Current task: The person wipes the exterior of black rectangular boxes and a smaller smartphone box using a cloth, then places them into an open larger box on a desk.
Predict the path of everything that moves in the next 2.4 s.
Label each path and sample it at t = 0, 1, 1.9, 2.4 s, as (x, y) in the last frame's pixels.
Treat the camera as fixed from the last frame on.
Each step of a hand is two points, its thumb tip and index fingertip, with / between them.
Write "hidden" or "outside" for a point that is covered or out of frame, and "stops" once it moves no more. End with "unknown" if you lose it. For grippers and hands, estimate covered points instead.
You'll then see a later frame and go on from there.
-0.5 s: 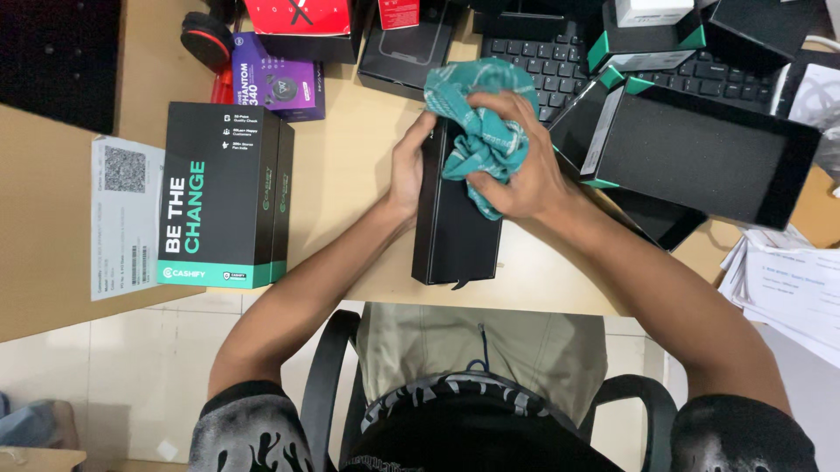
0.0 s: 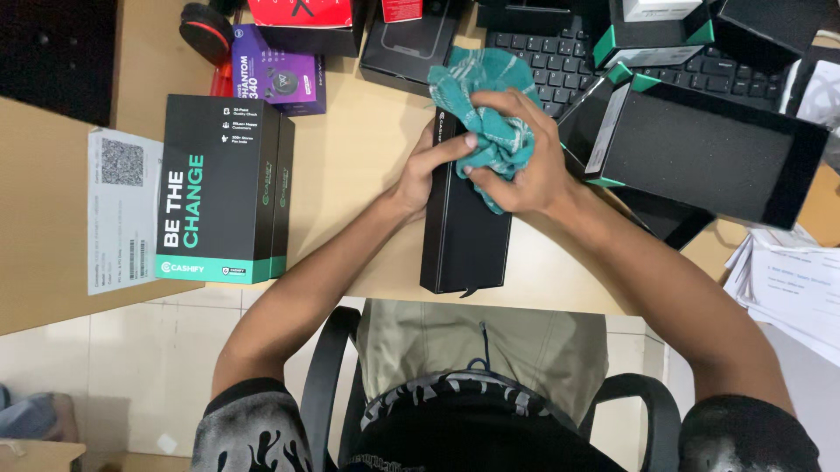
black rectangular Cashify box: (467, 212) (403, 131) (432, 123) (460, 101)
teal checked cloth: (486, 121) (464, 154) (511, 186) (485, 193)
left hand: (471, 135)/(486, 111) (370, 101)/(373, 33) (396, 101)/(385, 69) (450, 138)/(427, 51)
right hand: (473, 166)/(477, 105) (459, 215)/(461, 136) (505, 196)/(531, 156) (474, 271)/(457, 258)

